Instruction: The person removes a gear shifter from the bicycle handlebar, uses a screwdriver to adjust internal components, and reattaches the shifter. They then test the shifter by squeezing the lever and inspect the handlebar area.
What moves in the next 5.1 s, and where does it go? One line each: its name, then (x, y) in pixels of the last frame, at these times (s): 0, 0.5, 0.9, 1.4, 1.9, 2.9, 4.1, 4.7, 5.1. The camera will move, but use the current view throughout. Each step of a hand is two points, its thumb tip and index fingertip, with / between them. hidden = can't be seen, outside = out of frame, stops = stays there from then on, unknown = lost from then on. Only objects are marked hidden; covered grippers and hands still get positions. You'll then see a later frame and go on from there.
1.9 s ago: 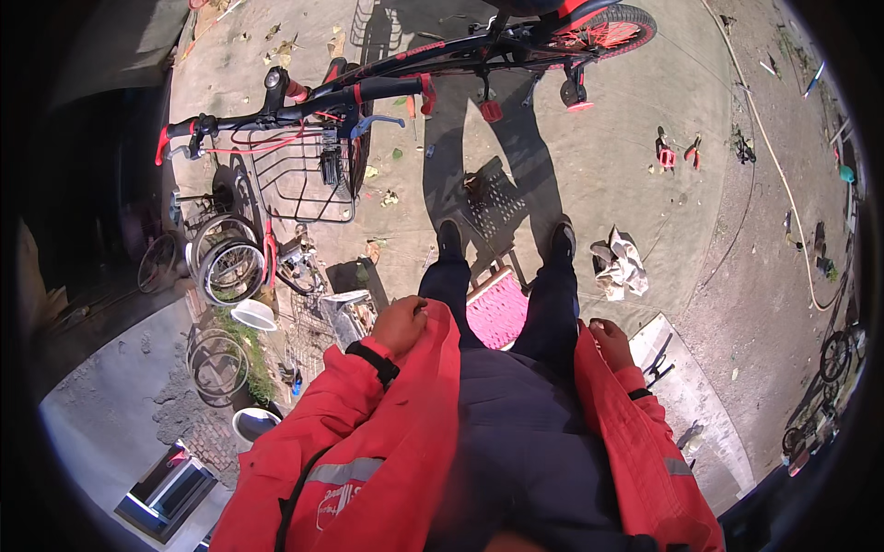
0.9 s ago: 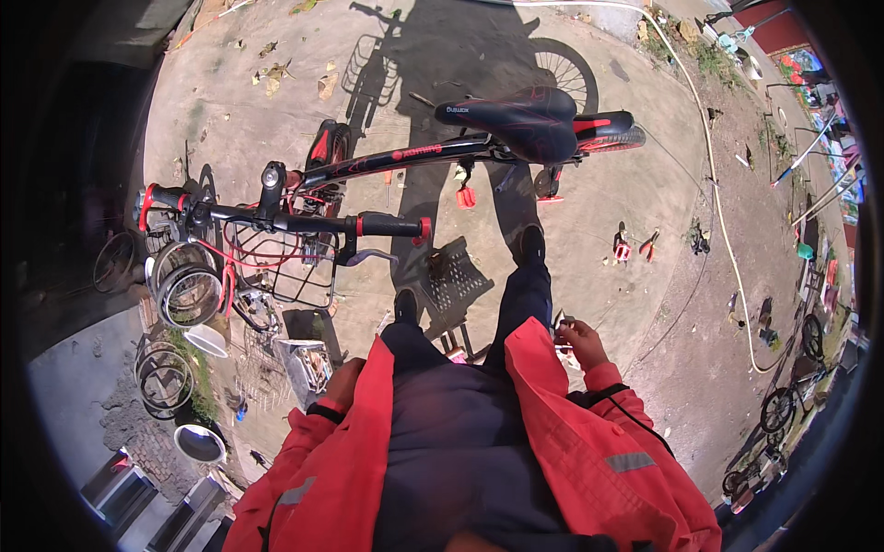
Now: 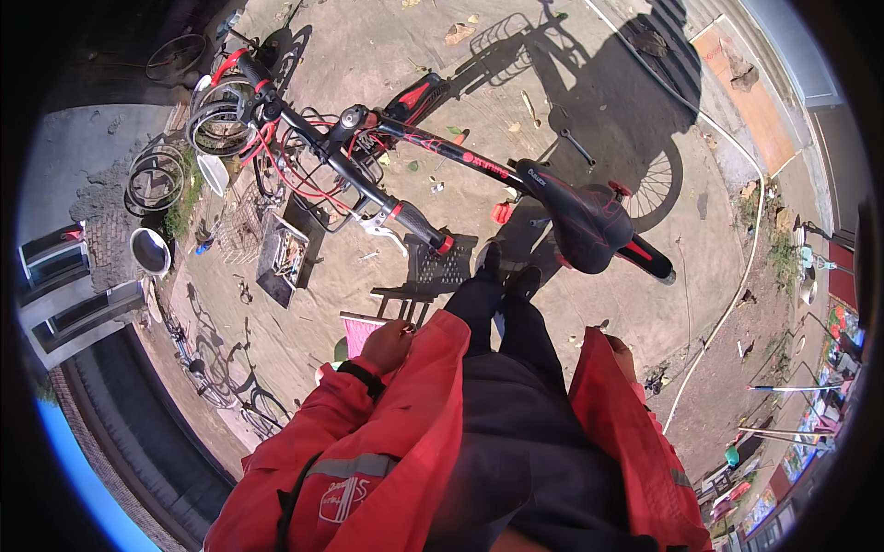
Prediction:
left hand: (408, 334)/(407, 327) (432, 378)/(430, 372) (476, 423)/(476, 420) (478, 447)/(482, 444) (482, 454)/(488, 451) (489, 453)/(490, 449) (332, 222)/(325, 208) (362, 193)/(357, 175) (338, 196)/(331, 185)
right hand: (600, 339)/(597, 335) (576, 286)/(573, 282) (598, 287)/(599, 281) (539, 315)/(543, 306) (489, 353)/(494, 344) (477, 374)/(486, 362) (532, 302)/(535, 299) (446, 326)/(454, 324) (448, 318)/(456, 317)

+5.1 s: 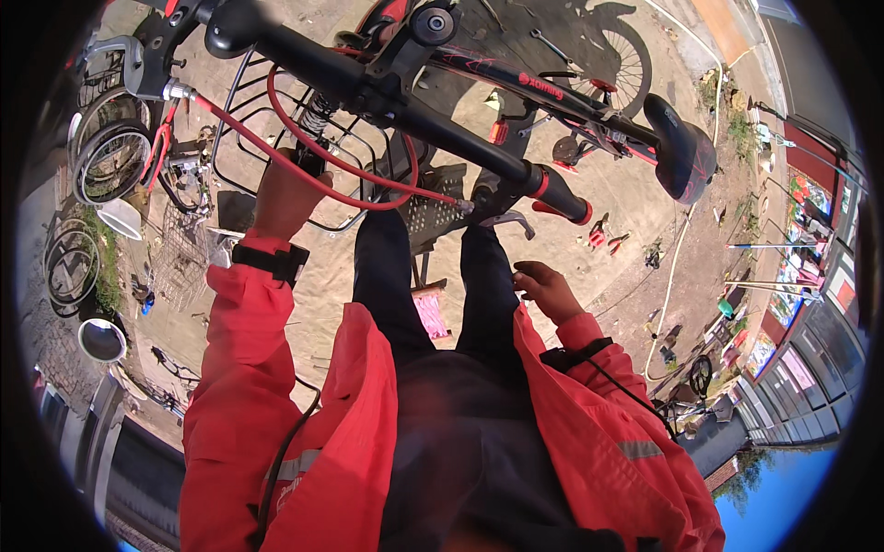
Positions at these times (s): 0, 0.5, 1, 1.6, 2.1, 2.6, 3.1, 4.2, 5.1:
black folding hex key multi-tool: (307, 157) (474, 322) (530, 332) (574, 316) (585, 323) (574, 332) (574, 335) (581, 327) (595, 323)
left hand: (326, 174)/(305, 163) (483, 331)/(445, 298) (547, 334)/(502, 302) (596, 318)/(548, 297) (609, 328)/(564, 308) (596, 339)/(551, 316) (587, 336)/(562, 309) (589, 327)/(575, 305) (605, 327)/(591, 299)
right hand: (517, 276)/(515, 269) (535, 323)/(515, 274) (540, 313)/(532, 283) (575, 286)/(569, 270) (583, 290)/(581, 286) (571, 297)/(568, 292) (571, 306)/(571, 299) (584, 295)/(575, 302) (596, 258)/(584, 276)

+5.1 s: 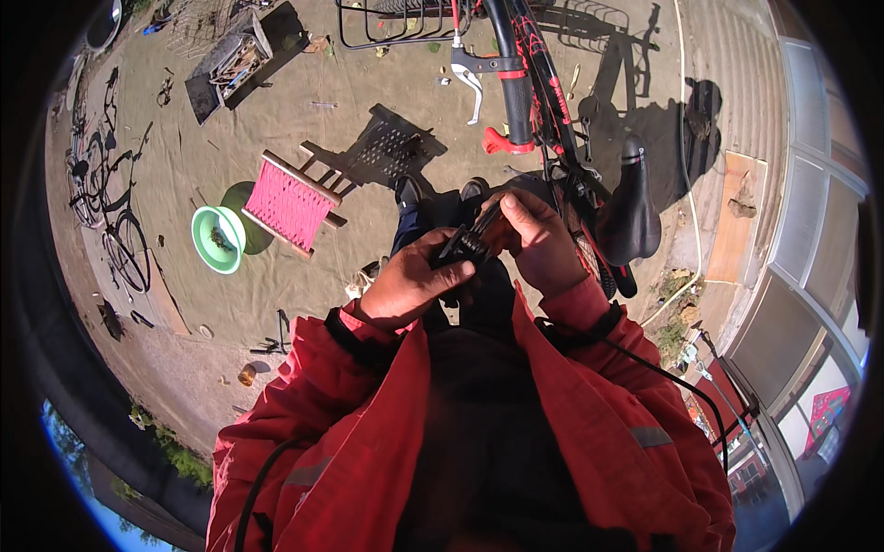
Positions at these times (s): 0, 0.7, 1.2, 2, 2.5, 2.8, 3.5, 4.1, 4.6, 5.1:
black folding hex key multi-tool: (466, 248) (472, 250) (464, 254) (463, 248) (470, 250) (471, 245) (468, 248) (460, 254) (458, 258) (463, 268)
small dark bolt: (495, 210) (504, 213) hidden hidden hidden (502, 214) (522, 190) hidden hidden hidden
right hand: (509, 195)/(486, 208) (514, 199)/(503, 205) (484, 253)/(498, 236) (478, 252)/(479, 238) (493, 219)/(482, 227) (490, 224)/(478, 227) (509, 203)/(513, 188) (512, 154)/(518, 140) (519, 146)/(512, 141) (521, 134)/(510, 139)

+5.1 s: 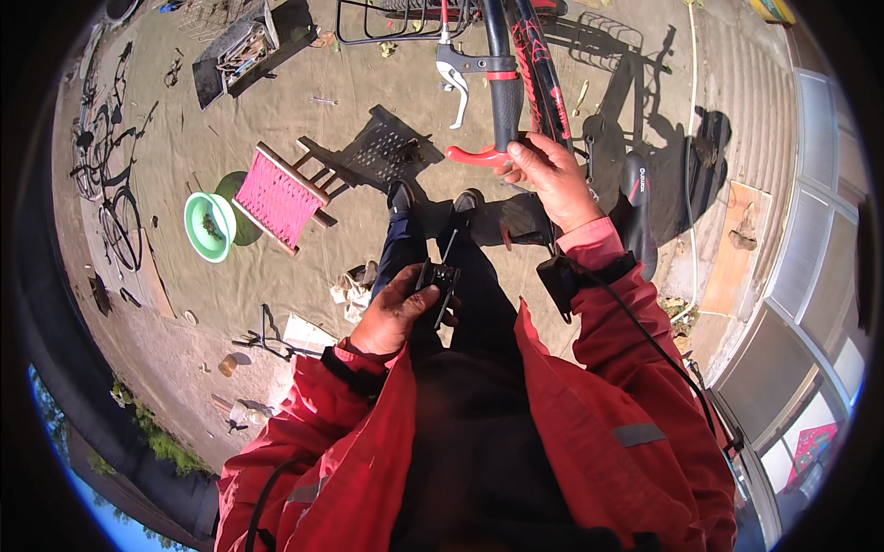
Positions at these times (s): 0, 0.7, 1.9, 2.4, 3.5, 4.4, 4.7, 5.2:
black folding hex key multi-tool: (438, 283) (429, 277) (416, 237) (415, 238) (414, 201) (427, 146) (431, 147) (452, 143)
left hand: (432, 288)/(442, 269) (428, 284)/(437, 272) (433, 253)/(424, 230) (430, 254)/(420, 234) (434, 218)/(421, 191) (458, 156)/(440, 140) (452, 169)/(442, 136) (433, 134)/(456, 116)
right hand: (513, 144)/(501, 149) (513, 92)/(488, 113) (517, 95)/(483, 117) (509, 106)/(484, 125) (531, 92)/(497, 111) (513, 166)/(512, 136) (511, 170)/(519, 145) (512, 176)/(532, 141)

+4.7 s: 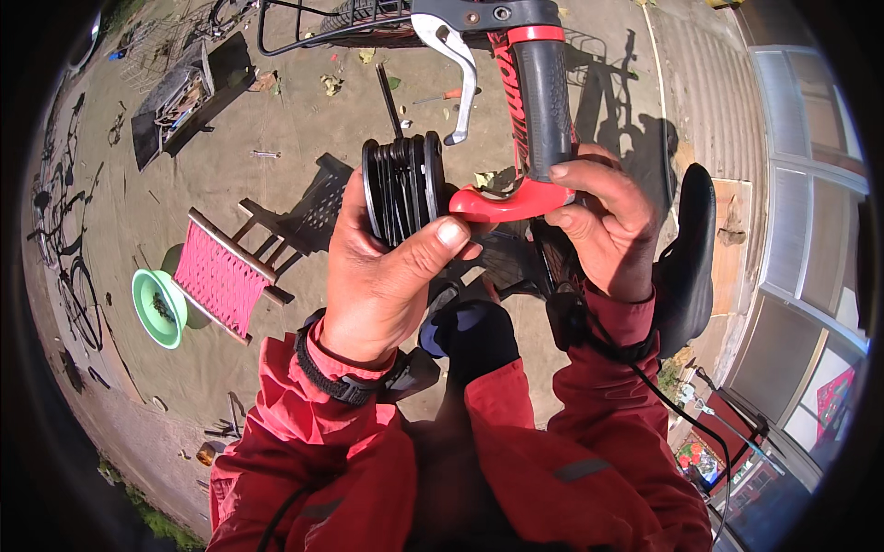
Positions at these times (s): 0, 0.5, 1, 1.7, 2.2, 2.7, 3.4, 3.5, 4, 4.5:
black folding hex key multi-tool: (405, 188) (430, 183) (437, 184) (487, 182) (494, 179) (502, 157) (505, 156) (502, 154) (513, 148) (495, 155)
red handlebar bar end: (511, 203) (523, 191) (588, 128) (630, 147) (624, 149) (640, 143) stops
left hand: (450, 224)/(421, 166) (401, 170)/(430, 141) (420, 192)/(435, 162) (456, 167)/(496, 161) (470, 156)/(507, 164) (509, 195)/(524, 139) (500, 191)/(513, 146) (501, 190)/(510, 139) (515, 176)/(512, 130) (496, 181)/(508, 129)
right hand: (541, 213)/(551, 169) (552, 223)/(576, 160) (621, 183)/(624, 122) (635, 207)/(642, 130) (633, 204)/(637, 138) (652, 202)/(652, 139) (658, 202)/(663, 135) stops

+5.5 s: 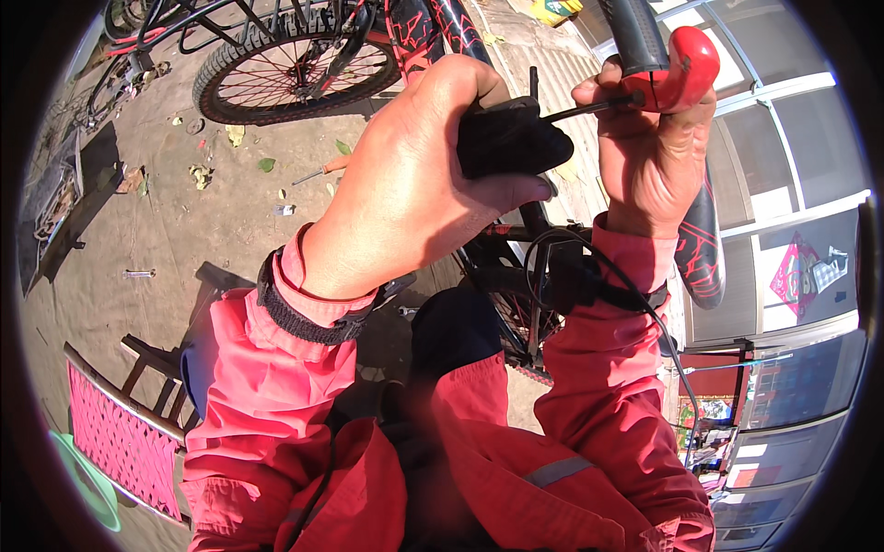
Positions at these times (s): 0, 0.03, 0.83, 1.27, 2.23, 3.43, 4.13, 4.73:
black folding hex key multi-tool: (511, 139) (517, 143) (511, 150) (496, 140) (500, 154) (440, 123) (467, 159) (490, 142)
red handlebar bar end: (678, 73) (679, 73) (622, 55) (617, 55) (587, 94) (592, 71) (605, 66) (611, 66)
left hand: (517, 185)/(495, 106) (516, 186)/(493, 113) (496, 176)/(515, 142) (518, 157)/(511, 109) (495, 154)/(503, 136) (480, 155)/(436, 88) (475, 158)/(476, 110) (489, 114)/(506, 131)
right hand: (722, 120)/(671, 45) (720, 123)/(669, 45) (680, 117)/(654, 53) (670, 116)/(646, 53) (644, 99)/(606, 60) (656, 89)/(626, 56) (672, 90)/(634, 48) (674, 96)/(639, 51)

